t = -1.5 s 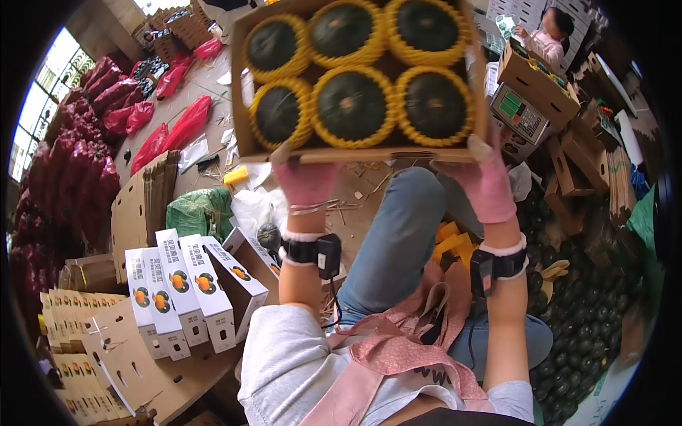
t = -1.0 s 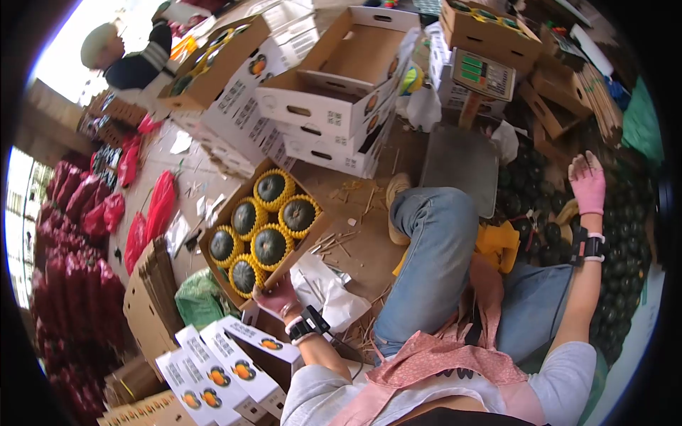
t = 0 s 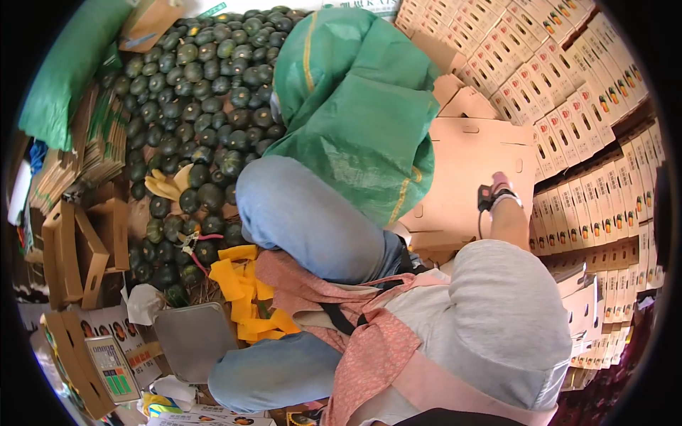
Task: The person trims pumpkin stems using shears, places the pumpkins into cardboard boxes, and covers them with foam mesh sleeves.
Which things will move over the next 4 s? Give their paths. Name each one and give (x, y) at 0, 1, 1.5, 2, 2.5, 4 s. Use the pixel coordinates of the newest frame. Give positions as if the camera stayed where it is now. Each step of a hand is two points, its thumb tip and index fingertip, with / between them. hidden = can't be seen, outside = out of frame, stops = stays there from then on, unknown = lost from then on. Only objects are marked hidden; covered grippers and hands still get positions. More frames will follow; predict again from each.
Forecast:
open brown cardboard box: (62, 253) (62, 253) (62, 253) (61, 257) (136, 303) (195, 355)
pink-handled pruning shears: (192, 244) (192, 244) (192, 244) (192, 244) (191, 244) (240, 148)
left hand: (184, 373)/(181, 368) (138, 369)/(133, 361) (76, 277)/(56, 274) (60, 277)/(52, 280) (176, 335)/(168, 338) (211, 197)/(214, 192)
right hand: (491, 174)/(494, 179) (401, 95)/(394, 77) (235, 173)/(223, 165) (208, 209)/(201, 190) (195, 237)/(198, 227) (240, 168)/(239, 160)

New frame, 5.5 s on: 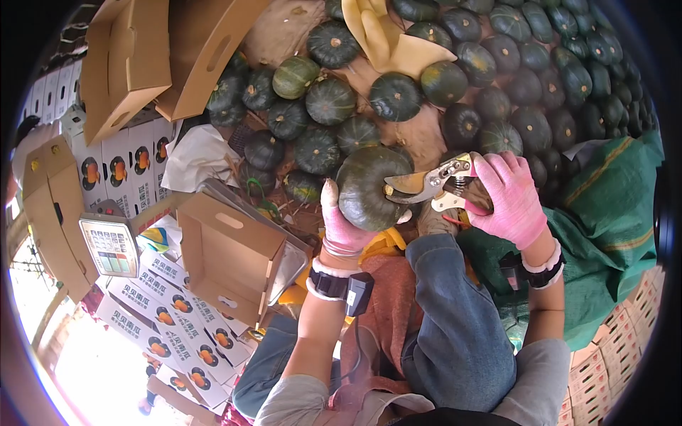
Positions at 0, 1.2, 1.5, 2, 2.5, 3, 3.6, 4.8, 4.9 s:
pink-handled pruning shears: (448, 179) (480, 184) (478, 182) (451, 195) (474, 175) (512, 121) (514, 133) outside outside
dark green pumpkin: (374, 187) (216, 243) (222, 243) stops
dark green ribbed pumpkin: (334, 44) (334, 44) (334, 44) (334, 44) (342, 41) (446, 180) (437, 194) outside outside
left hand: (319, 179)/(379, 151) (237, 245)/(197, 246) (262, 287)/(223, 296) (309, 104)/(276, 72) (363, 64)/(327, 21) (449, 207)/(417, 141) (437, 213)/(410, 153) outside outside
right hand: (470, 205)/(474, 157) (470, 218)/(472, 192) (468, 224)/(469, 201) (445, 226)/(443, 196) (463, 195)/(465, 172) (483, 183)/(474, 142) (463, 203)/(475, 144) outside outside

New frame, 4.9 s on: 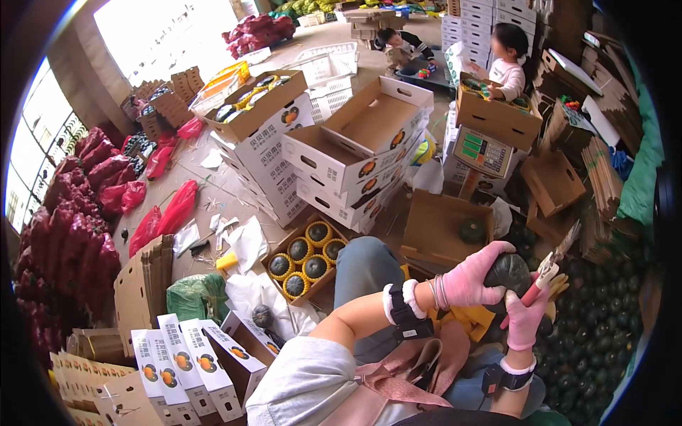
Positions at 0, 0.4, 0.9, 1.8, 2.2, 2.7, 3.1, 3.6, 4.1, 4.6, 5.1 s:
pink-handled pruning shears: (547, 273) (498, 277) (498, 276) (523, 308) (518, 306) (561, 321) hidden (581, 409) (570, 402) (578, 383) (543, 420)
dark green ribbed pumpkin: (507, 278) (468, 293) (465, 295) hidden hidden hidden hidden hidden hidden hidden hidden
left hand: (502, 293)/(513, 249) (463, 301)/(469, 272) (463, 297)/(468, 277) (322, 24)/(338, 38) (443, 265)/(450, 257) (474, 322)/(484, 312) (476, 370)/(482, 356) (497, 353)/(498, 341) (489, 334)/(484, 329) (432, 332)/(428, 334) (424, 339)/(421, 341)
right hand: (510, 294)/(529, 272) (470, 303)/(487, 286) (477, 298)/(487, 284) (518, 302)/(510, 311) (515, 300)/(508, 308) (547, 325)/(547, 320) outside (571, 403)/(572, 406) (563, 395)/(564, 399) (570, 379)/(570, 385) (534, 415)/(533, 417)

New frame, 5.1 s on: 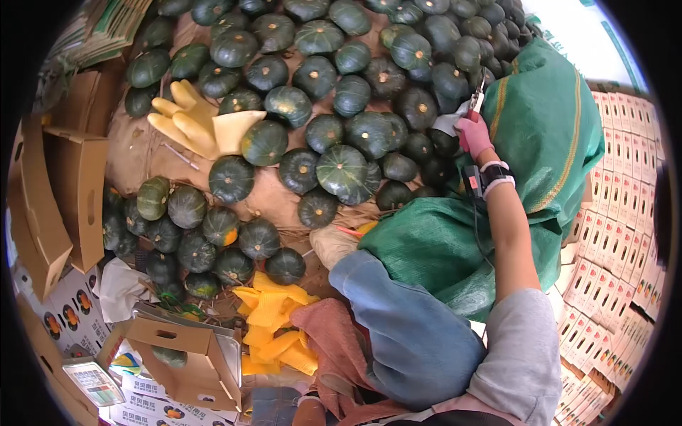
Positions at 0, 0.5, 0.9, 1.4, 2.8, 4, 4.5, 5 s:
pink-handled pruning shears: (476, 103) (418, 98) (345, 38) (278, 12) (153, 45) (247, 230) (279, 217) (266, 218)
green pumpkin with pale stripes: (149, 67) (149, 67) (149, 67) (149, 67) (147, 101) (225, 279) (234, 270) (230, 269)
left hand: (320, 371)/(323, 370) (307, 349)/(310, 349) (308, 337)/(312, 336) (198, 358)/(200, 353) (167, 191)/(149, 180) (163, 284)/(198, 241) (182, 276)/(214, 236) (180, 277)/(212, 232)
right hand: (457, 121)/(459, 118) (398, 125)/(404, 103) (324, 82)/(334, 54) (274, 42)/(287, 21) (141, 91)/(144, 85) (292, 214)/(231, 181) (303, 197)/(293, 185) (302, 200)/(267, 175)

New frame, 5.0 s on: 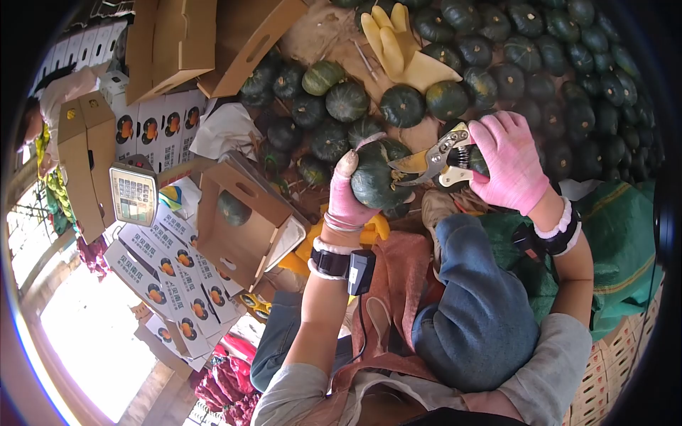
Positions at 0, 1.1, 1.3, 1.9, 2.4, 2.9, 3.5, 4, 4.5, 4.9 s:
pink-handled pruning shears: (448, 158) (454, 173) (457, 174) (454, 179) (455, 169) (482, 134) outside outside outside (336, 18)
green pumpkin with pale stripes: (383, 174) (378, 173) (380, 180) (377, 182) (375, 188) (244, 245) (262, 224) stops
small dark green pumpkin: outside outside outside outside outside outside outside outside outside (364, 76)
yellow rubber glove: (403, 51) (403, 51) (403, 51) (403, 51) (403, 51) (403, 51) (389, 45) (397, 68) stops
left hand: (347, 151)/(386, 136) (329, 158)/(376, 133) (347, 193)/(354, 144) (387, 225)/(341, 149) (367, 214)/(351, 155) (248, 236)/(226, 231) (268, 230)/(248, 216) (266, 231)/(250, 219) (267, 238)/(257, 217) (267, 236)/(264, 216)
right hand: (478, 165)/(474, 132) (483, 187)/(487, 164) (485, 192)/(488, 171) (478, 198)/(484, 174) (485, 173)/(489, 165) (491, 158)/(500, 138) (368, 6)/(379, 3) (383, 13)/(396, 9) outside (334, 44)/(340, 39)

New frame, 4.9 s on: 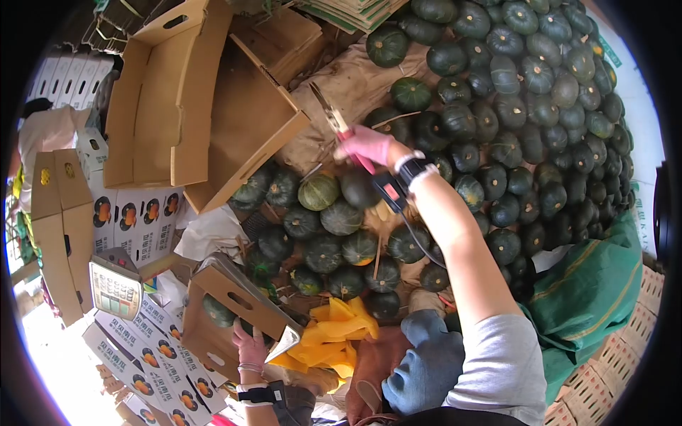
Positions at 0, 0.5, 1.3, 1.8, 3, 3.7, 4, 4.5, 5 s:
pink-handled pruning shears: (338, 124) (475, 79) (358, 117) (419, 174) (362, 290) (524, 148) (506, 105) (477, 105) (489, 110)
small dark green pumpkin: (360, 187) (395, 209) stops
round gray-green pumpkin: (386, 125) (386, 125) (344, 134) (369, 216) (303, 323) (207, 325) (208, 325) (217, 328) (217, 328)
left hand: (259, 339)/(255, 320) (257, 339)/(256, 317) (258, 338)/(254, 315) (355, 285)/(313, 244) (259, 330)/(274, 288) (203, 329)/(196, 325) (211, 339)/(201, 330) (226, 341)/(218, 332) (421, 313)/(423, 297)
right hand: (334, 155)/(340, 148) (459, 97)/(475, 89) (347, 142)/(370, 123) (390, 223)/(379, 197) (387, 289)/(384, 274) (504, 168)/(511, 168) (488, 119)/(503, 117) (480, 128)/(488, 103) (484, 137)/(497, 122)

